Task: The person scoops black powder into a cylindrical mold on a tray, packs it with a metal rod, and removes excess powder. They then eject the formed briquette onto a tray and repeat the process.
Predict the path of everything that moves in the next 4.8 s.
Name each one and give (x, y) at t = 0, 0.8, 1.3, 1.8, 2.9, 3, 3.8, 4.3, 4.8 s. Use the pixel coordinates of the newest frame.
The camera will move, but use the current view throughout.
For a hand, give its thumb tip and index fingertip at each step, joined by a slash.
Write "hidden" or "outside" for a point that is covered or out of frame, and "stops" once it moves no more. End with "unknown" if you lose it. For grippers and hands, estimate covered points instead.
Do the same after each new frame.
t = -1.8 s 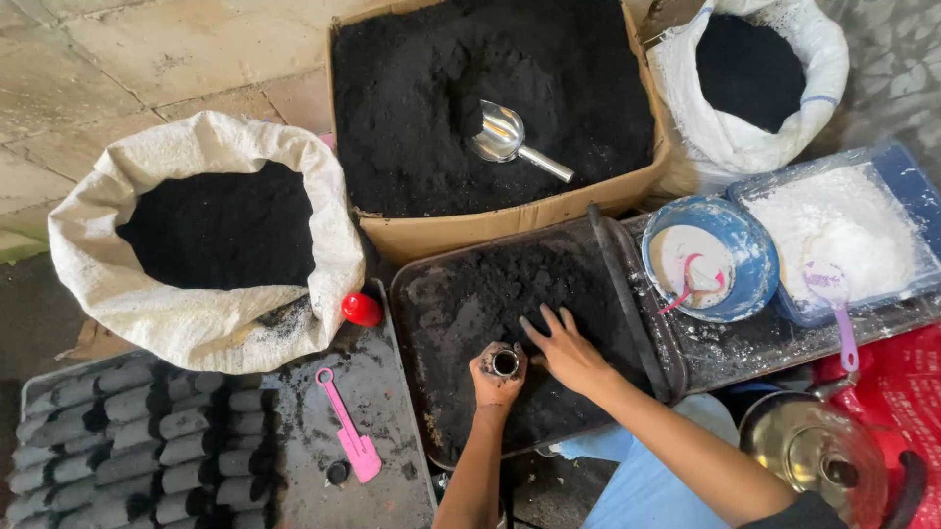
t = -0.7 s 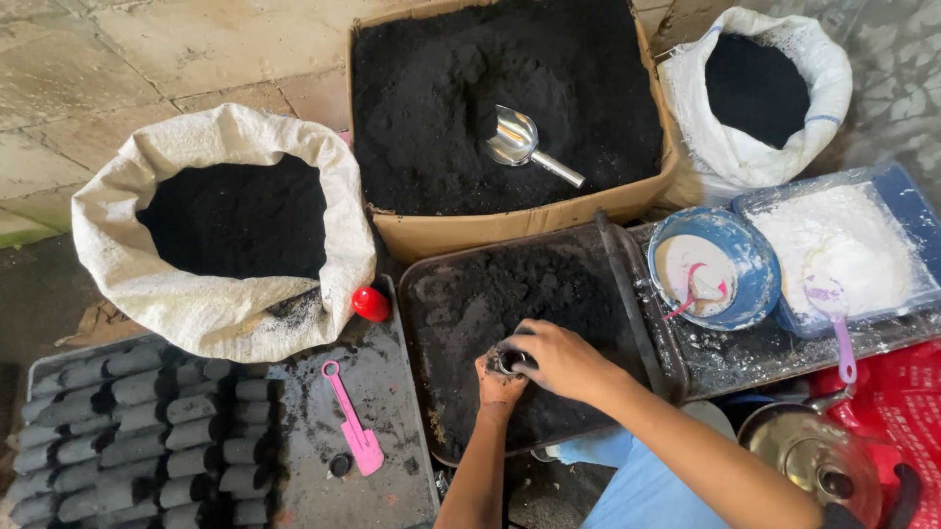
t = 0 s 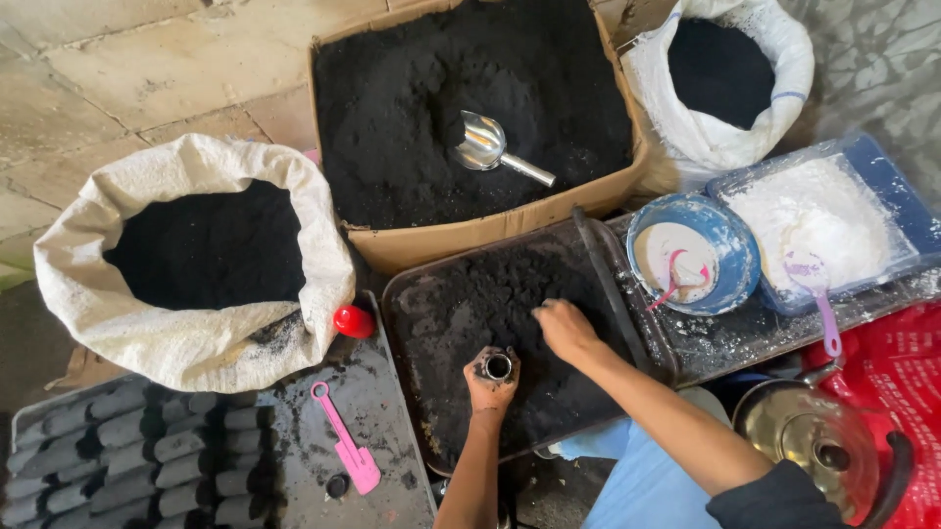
left hand: (510, 351)/(509, 367) (508, 360)/(506, 373) (509, 348)/(507, 361) (509, 351)/(506, 366) (517, 359)/(503, 350) (514, 359)/(503, 354) (509, 359)/(508, 363) stops
right hand: (543, 321)/(536, 319) (504, 366)/(500, 360) (533, 323)/(537, 313) (534, 350)/(532, 350) (488, 365)/(499, 358) (507, 370)/(505, 362) (489, 365)/(495, 341) (529, 323)/(542, 307) (601, 296)/(621, 273)

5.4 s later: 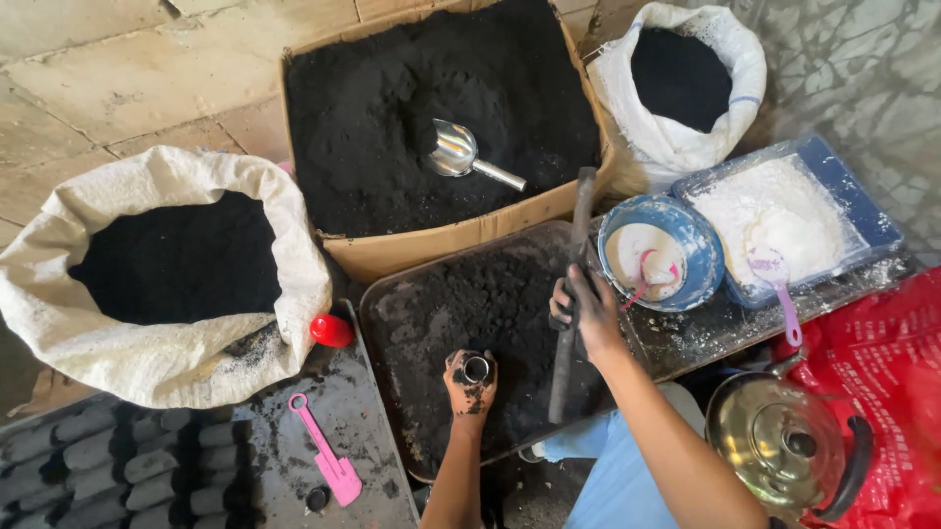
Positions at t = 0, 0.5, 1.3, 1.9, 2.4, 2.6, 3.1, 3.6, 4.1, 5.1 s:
long dark metal rod: (572, 297) (586, 301) (594, 336) (555, 367) (588, 336) (556, 346) (512, 353) (456, 355) (471, 349) (460, 391)
right hand: (572, 263)/(569, 282) (566, 277)/(573, 314) (582, 362)/(567, 337) (579, 324)/(582, 306) (625, 319)/(580, 344) (550, 318)/(550, 364) (494, 326)/(505, 370) (447, 315)/(471, 366) (461, 322)/(467, 346) (435, 327)/(472, 393)

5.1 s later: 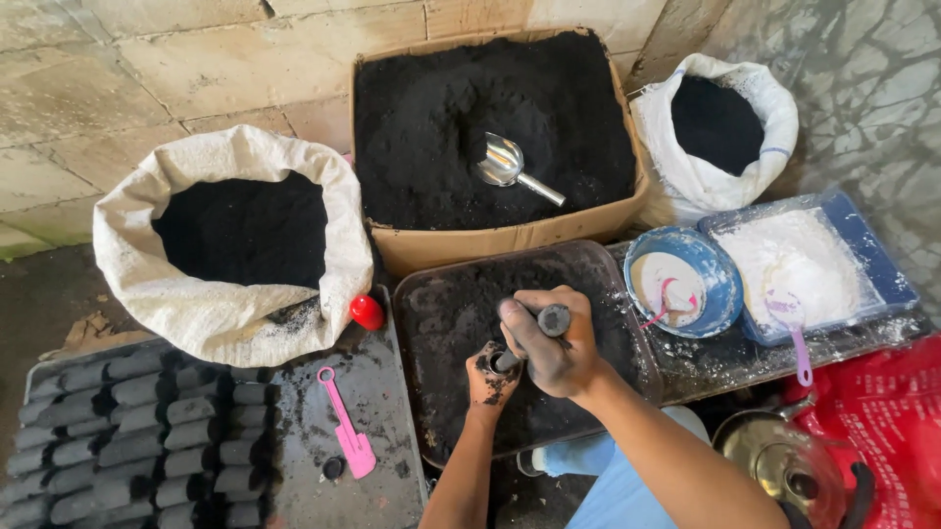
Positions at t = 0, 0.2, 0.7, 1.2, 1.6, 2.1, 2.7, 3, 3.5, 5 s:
long dark metal rod: (532, 338) (516, 341) (512, 345) (534, 355) (536, 381) (523, 362) (531, 325) (519, 316) (526, 335) (547, 342)
right hand: (500, 297)/(524, 358) (487, 308)/(509, 359) (487, 322)/(507, 360) (520, 335)/(517, 333) (522, 380)/(547, 408) (511, 353)/(532, 377) (519, 277)/(529, 331) (498, 266)/(519, 327) (502, 309)/(518, 351) (529, 310)/(536, 356)

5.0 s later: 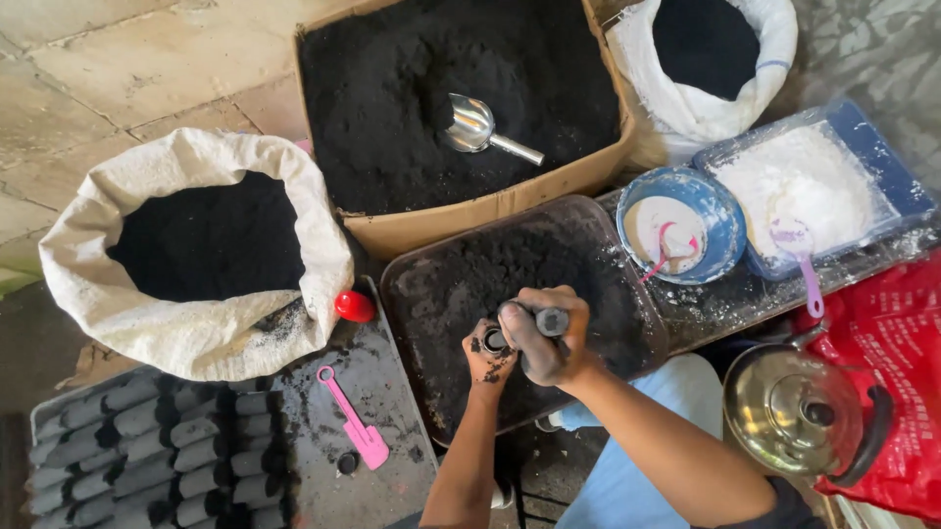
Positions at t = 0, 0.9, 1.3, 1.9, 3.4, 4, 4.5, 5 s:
long dark metal rod: (528, 329) (504, 348) (539, 344) (516, 333) (527, 343) (505, 325) (530, 353) (519, 333)
right hand: (503, 298)/(517, 345) (475, 330)/(492, 364) (524, 297)/(541, 357) (490, 305)/(509, 350) (507, 313)/(525, 364) (482, 315)/(495, 338) (516, 347)/(536, 376) (505, 307)/(513, 343)

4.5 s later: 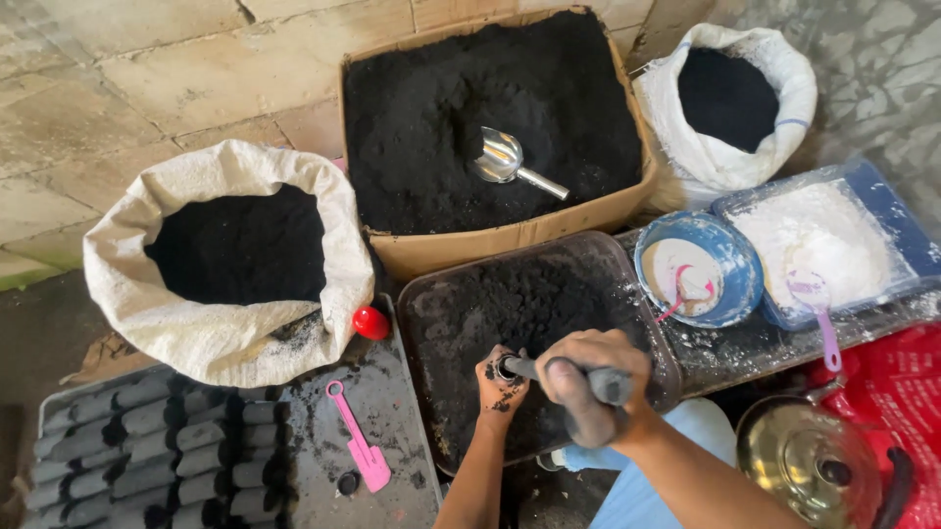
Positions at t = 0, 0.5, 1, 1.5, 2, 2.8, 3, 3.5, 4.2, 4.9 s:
long dark metal rod: (563, 376) (546, 357) (534, 353) (538, 363) (527, 371) (531, 357) (546, 380) (525, 357) (553, 356) (647, 353)
right hand: (551, 368)/(565, 399) (535, 330)/(539, 366) (517, 318)/(531, 365) (518, 346)/(538, 374) (498, 349)/(522, 390) (516, 353)/(521, 374) (522, 359)/(537, 401) (503, 340)/(509, 365) (526, 319)/(539, 372) (679, 313)/(672, 358)

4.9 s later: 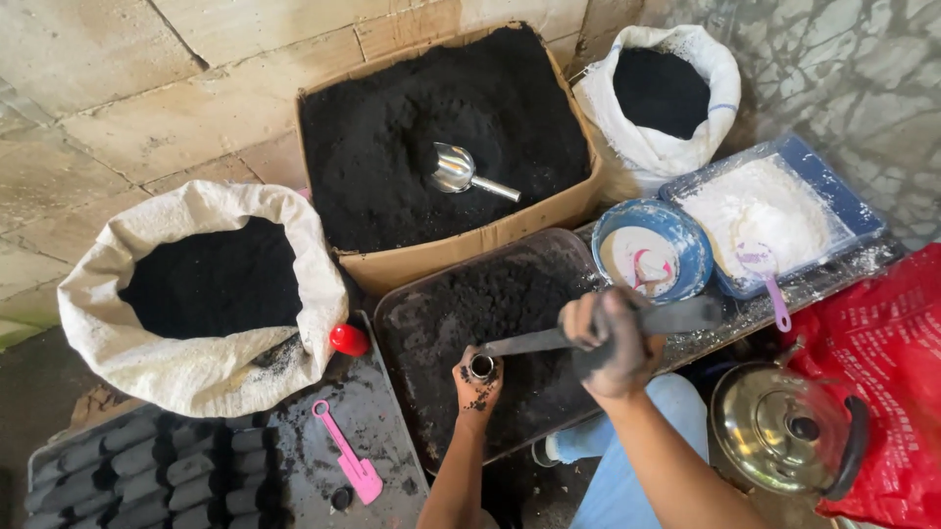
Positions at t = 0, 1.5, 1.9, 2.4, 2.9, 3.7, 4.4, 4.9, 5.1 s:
long dark metal rod: (585, 332) (616, 389) (607, 381) (603, 398) (563, 427) (548, 435) stops
left hand: (494, 355)/(487, 364) (492, 390)/(457, 362) (465, 368)/(498, 373) (466, 346)/(488, 351) (476, 338)/(477, 345) (479, 343)/(475, 351) (481, 346)/(478, 352) (491, 352)/(489, 355) (488, 354)/(484, 359)
right hand: (608, 292)/(607, 334) (713, 417)/(671, 373) (646, 395)/(677, 416) (666, 444)/(653, 432) (617, 468)/(604, 465) (582, 467)/(576, 459) (583, 467)/(572, 460) (578, 465)/(575, 460) (575, 463)/(573, 455)

